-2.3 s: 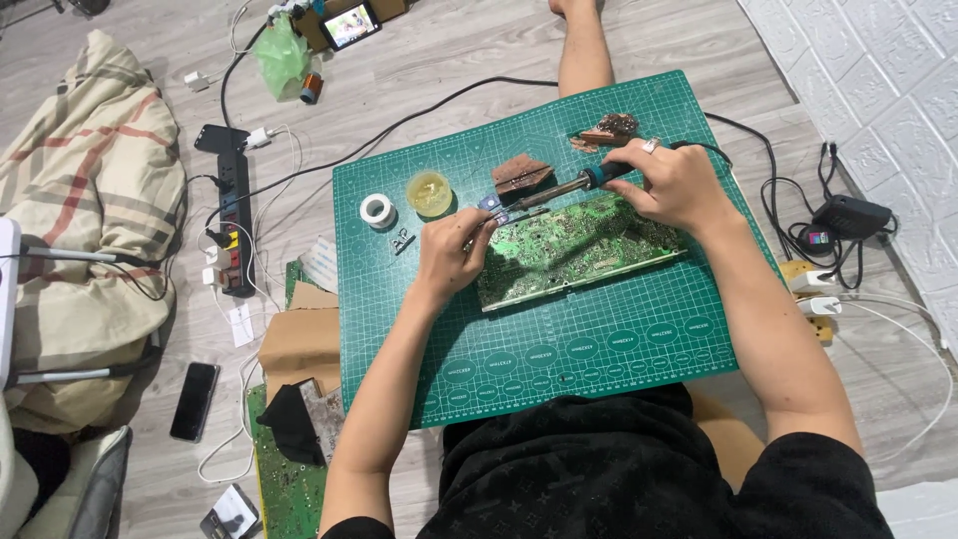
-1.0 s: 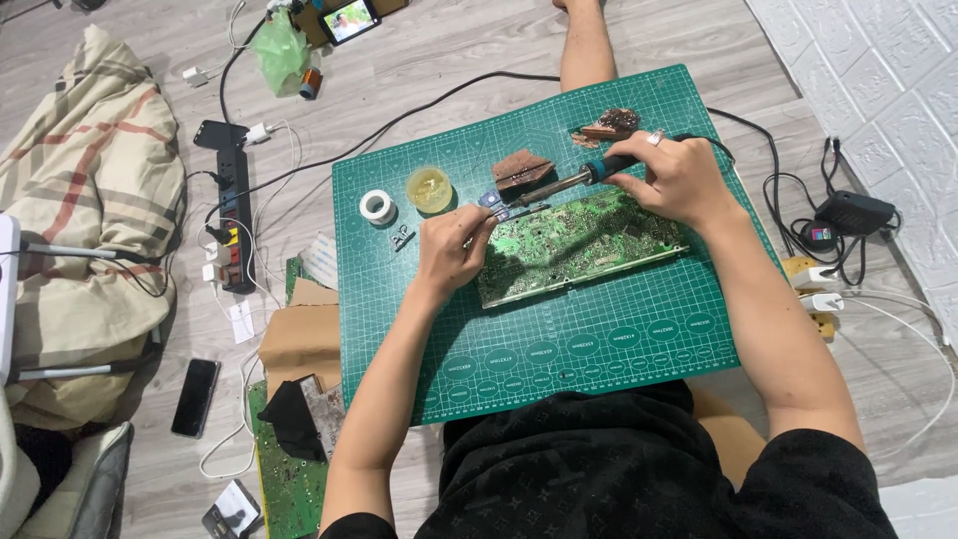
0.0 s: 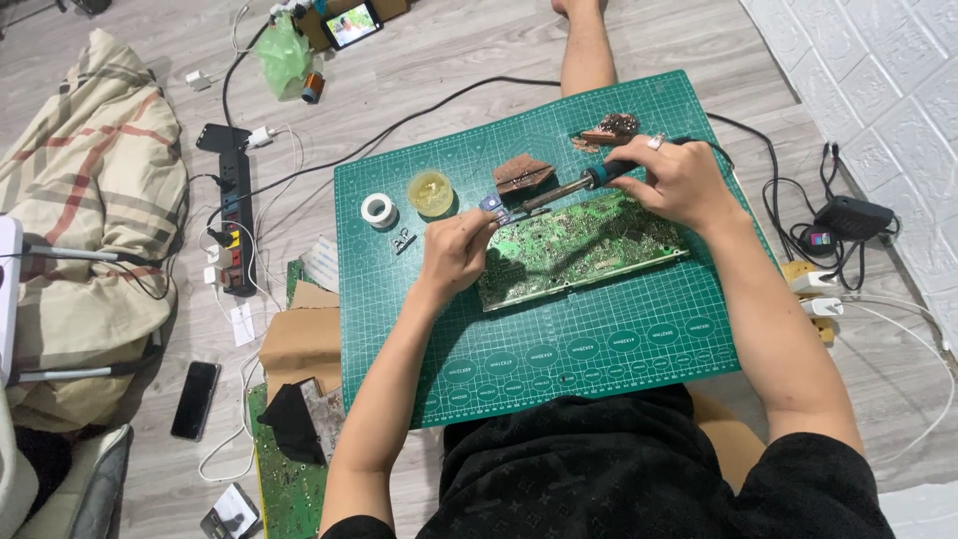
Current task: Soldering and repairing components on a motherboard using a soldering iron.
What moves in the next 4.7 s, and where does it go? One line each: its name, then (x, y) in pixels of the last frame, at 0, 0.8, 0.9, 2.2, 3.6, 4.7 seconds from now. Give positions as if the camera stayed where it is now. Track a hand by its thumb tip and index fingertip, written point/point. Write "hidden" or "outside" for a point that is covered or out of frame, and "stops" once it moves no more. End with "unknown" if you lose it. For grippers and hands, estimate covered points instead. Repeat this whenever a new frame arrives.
left hand: (493, 217)/(500, 224) (484, 214)/(491, 220) (484, 214)/(492, 218) (493, 215)/(498, 221) (472, 207)/(490, 221) (490, 214)/(497, 222)

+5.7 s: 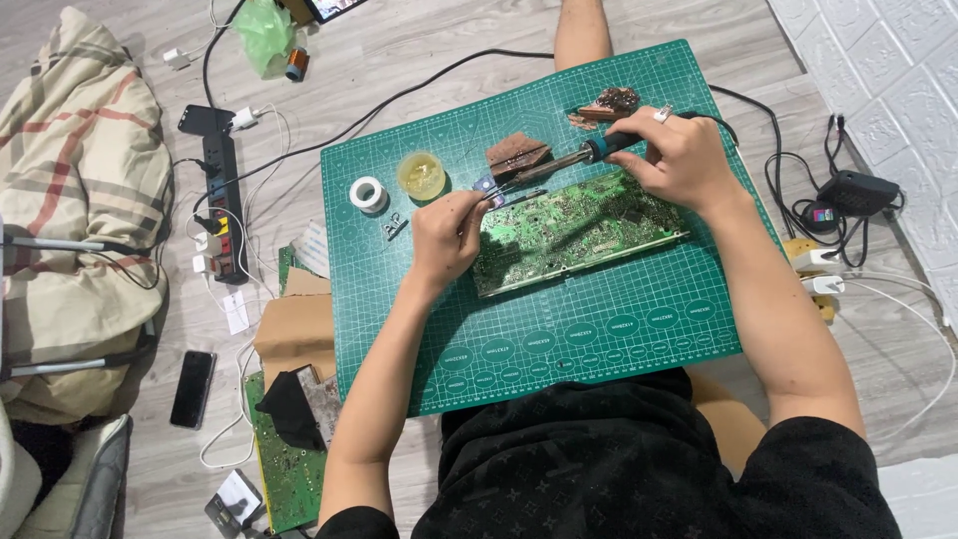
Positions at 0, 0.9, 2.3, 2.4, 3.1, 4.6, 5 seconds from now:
metal tweezers: (484, 198) (477, 191) (442, 212) stops
left hand: (485, 194)/(490, 206) (475, 194)/(477, 196) (483, 196)/(482, 180) (482, 197)/(484, 181) (486, 196)/(488, 184) stops
right hand: (605, 152)/(613, 134) (617, 140)/(625, 124) (615, 145)/(632, 128) stops

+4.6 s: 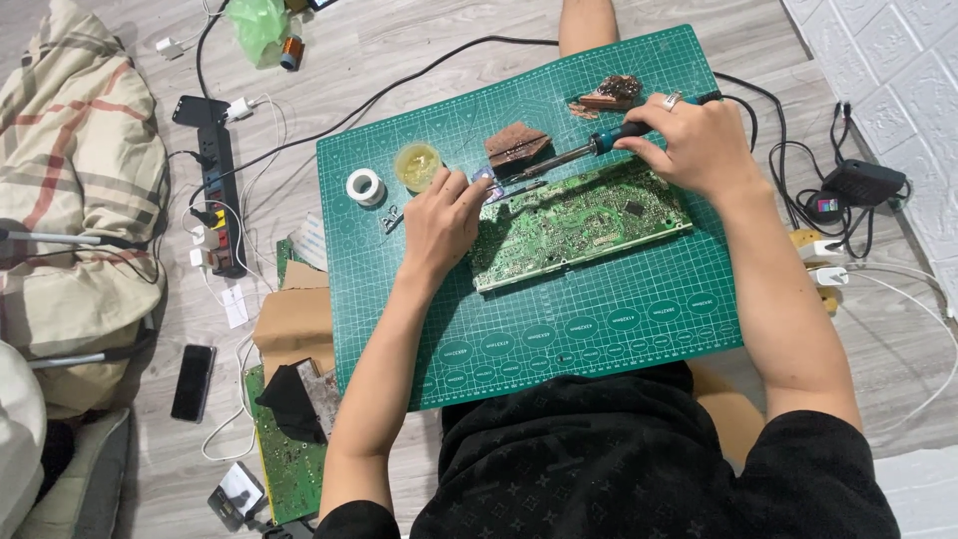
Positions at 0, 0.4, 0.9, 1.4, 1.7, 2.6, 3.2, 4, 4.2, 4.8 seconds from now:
teal-handled soldering iron: (612, 139) (616, 142) (622, 146) (622, 139) (621, 135) (615, 138) (608, 144) (604, 160) (604, 159) (615, 142)
metal tweezers: (442, 204) (441, 204) (441, 204) (445, 202) (447, 203) (449, 204) (448, 206) (485, 194) stops
right hand: (616, 134)/(635, 122) (620, 130)/(637, 122) (634, 147)/(634, 124) (637, 147)/(639, 122) (629, 139)/(635, 121) (619, 133)/(636, 121) (615, 138)/(625, 130) (612, 157)/(623, 154) (615, 155)/(624, 149) (622, 143)/(643, 114)

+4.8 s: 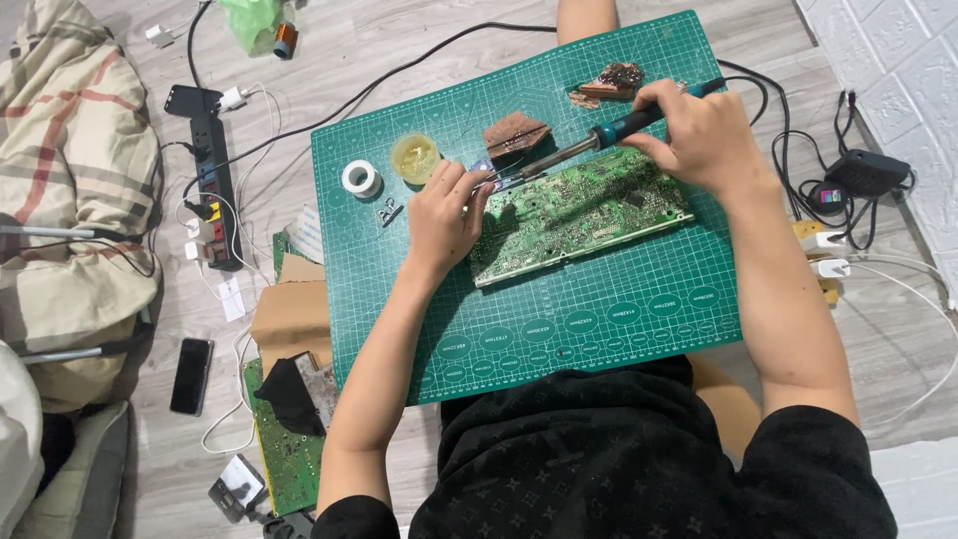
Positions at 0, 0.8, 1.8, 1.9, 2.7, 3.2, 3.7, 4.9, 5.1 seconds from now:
teal-handled soldering iron: (617, 130) (636, 126) (659, 132) (659, 132) (667, 127) (654, 117) (647, 103) (650, 106) (653, 126)
right hand: (625, 131)/(646, 101) (659, 115)/(653, 97) (640, 96)/(669, 103) (639, 97)/(671, 103) (662, 96)/(678, 100) (675, 97)/(661, 100) (674, 93)/(643, 72) (645, 84)/(663, 81) (643, 95)/(645, 112)

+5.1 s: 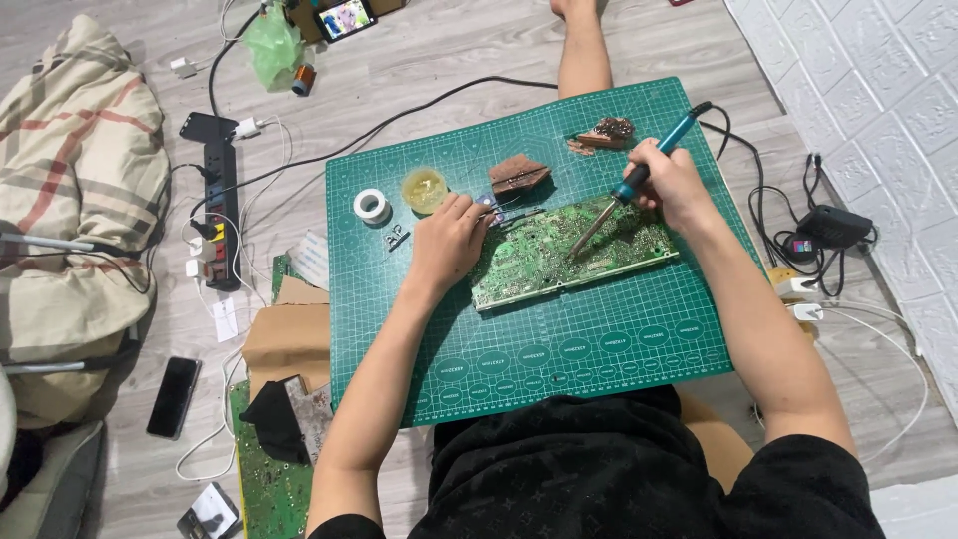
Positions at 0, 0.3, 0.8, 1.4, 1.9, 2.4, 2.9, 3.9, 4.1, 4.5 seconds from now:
metal tweezers: (485, 216) (485, 215) (485, 217) (487, 217) (488, 220) (497, 226) stops
left hand: (492, 210)/(485, 212) (491, 210)/(484, 212) (493, 213)/(487, 215) (495, 212)/(491, 212) (497, 215)/(493, 215) (502, 225)/(498, 221) stops

